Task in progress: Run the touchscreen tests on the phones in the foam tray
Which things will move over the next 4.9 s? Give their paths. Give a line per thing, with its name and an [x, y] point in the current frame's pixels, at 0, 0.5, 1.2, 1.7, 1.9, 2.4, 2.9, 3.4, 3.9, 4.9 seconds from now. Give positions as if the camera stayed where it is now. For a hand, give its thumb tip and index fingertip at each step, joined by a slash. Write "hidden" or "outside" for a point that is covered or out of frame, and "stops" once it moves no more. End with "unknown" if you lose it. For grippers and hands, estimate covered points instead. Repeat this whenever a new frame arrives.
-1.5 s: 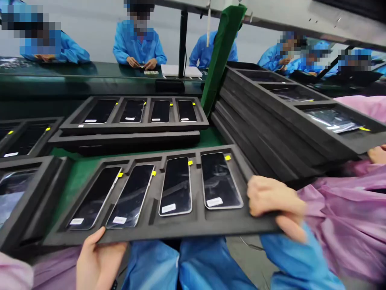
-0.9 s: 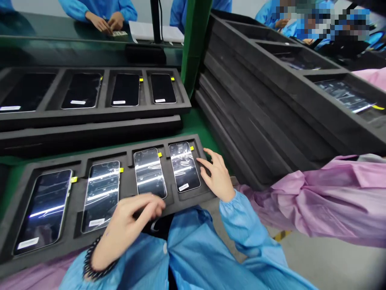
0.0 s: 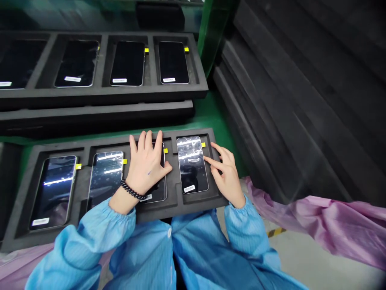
left hand: [166, 159]/[160, 131] [145, 176]/[147, 151] [135, 191]/[143, 167] [130, 216]/[148, 203] [133, 180]/[149, 163] [122, 175]/[138, 153] [125, 178]/[108, 152] [124, 177]/[115, 150] [87, 215]/[102, 199] [101, 200]/[116, 187]
right hand: [214, 165]/[200, 159] [214, 171]/[214, 143] [206, 180]/[200, 161] [214, 184]/[211, 192] [207, 162]/[199, 155] [200, 162]/[194, 152] [205, 157]/[200, 142] [206, 157]/[203, 141] [205, 155]/[203, 140] [216, 161]/[223, 137]

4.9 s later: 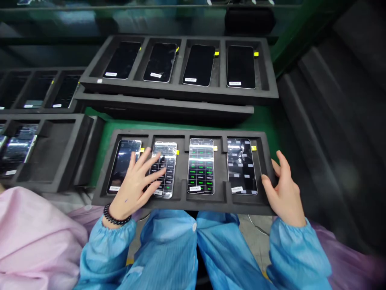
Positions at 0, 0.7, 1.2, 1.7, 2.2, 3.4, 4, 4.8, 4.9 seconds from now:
left hand: [156, 181]/[166, 173] [152, 164]/[158, 145] [151, 163]/[156, 146] [154, 163]/[157, 144] [164, 162]/[168, 143] [162, 159]/[161, 144] [147, 173]/[154, 156] [157, 176]/[163, 158] [160, 177]/[168, 158]
right hand: [263, 175]/[278, 152] [258, 161]/[272, 139] [255, 160]/[252, 145] [235, 152]/[230, 141] [251, 152]/[246, 141] [260, 175]/[249, 167] [236, 179]/[230, 166] [258, 187]/[249, 176] [257, 186]/[248, 175]

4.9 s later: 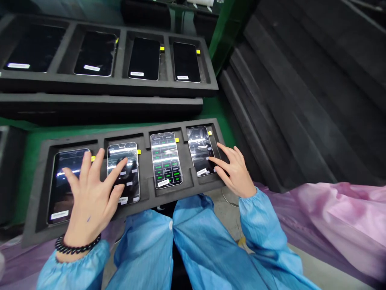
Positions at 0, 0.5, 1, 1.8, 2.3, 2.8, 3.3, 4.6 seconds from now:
left hand: [119, 180]/[125, 158] [118, 185]/[129, 163] [98, 202]/[109, 178] [98, 232]/[112, 205] [99, 218]/[113, 186] [104, 199]/[109, 173] [108, 166]/[109, 146] [105, 211]/[120, 181]
right hand: [215, 165]/[209, 158] [200, 164]/[194, 154] [215, 179]/[205, 175] [142, 213]/[136, 202] [123, 210]/[120, 197] [129, 182]/[130, 172] [128, 175]/[127, 160] [213, 149]/[205, 145]

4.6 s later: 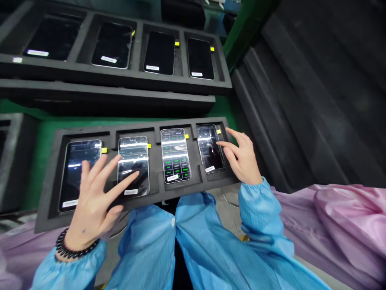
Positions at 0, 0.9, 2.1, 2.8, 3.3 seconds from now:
left hand: [121, 201]/[136, 173] [145, 149]/[148, 136] [135, 153]/[131, 141] [133, 156]/[128, 143] [134, 186]/[126, 166]
right hand: [224, 147]/[215, 143] [203, 133]/[197, 128] [212, 132]/[208, 127] [219, 134]/[214, 128] [223, 155]/[218, 147]

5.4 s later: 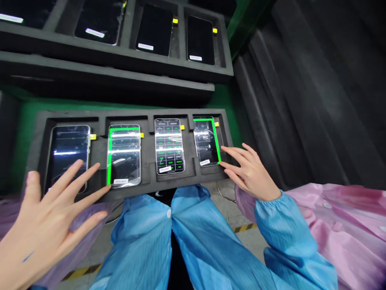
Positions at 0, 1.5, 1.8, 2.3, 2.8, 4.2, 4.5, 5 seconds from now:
right hand: [226, 169]/[220, 165] [209, 173]/[202, 167] [208, 165]/[201, 160] [206, 150]/[197, 146] [205, 135]/[197, 133] [210, 161]/[200, 149] [213, 161]/[203, 149] [218, 159]/[208, 148]

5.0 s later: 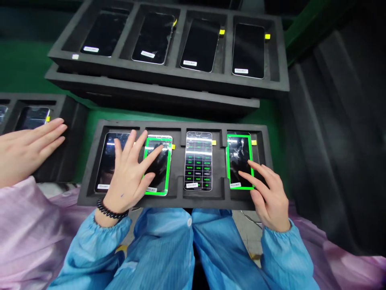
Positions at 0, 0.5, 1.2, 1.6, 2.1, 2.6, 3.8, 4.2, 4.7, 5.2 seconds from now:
left hand: [156, 171]/[166, 147] [161, 163]/[168, 145] [102, 181]/[114, 150] [98, 181]/[114, 153] [94, 181]/[117, 153] [94, 183]/[118, 155] [96, 184]/[116, 154] [97, 185]/[116, 154] [99, 186]/[117, 155] [102, 183]/[118, 154]
right hand: [251, 187]/[240, 173] [252, 186]/[240, 172] [164, 205]/[161, 194] [134, 209]/[137, 194] [138, 208]/[139, 194] [140, 207]/[140, 194] [134, 207]/[140, 195] [163, 182]/[162, 179] [168, 174]/[168, 175] [157, 188]/[152, 181]

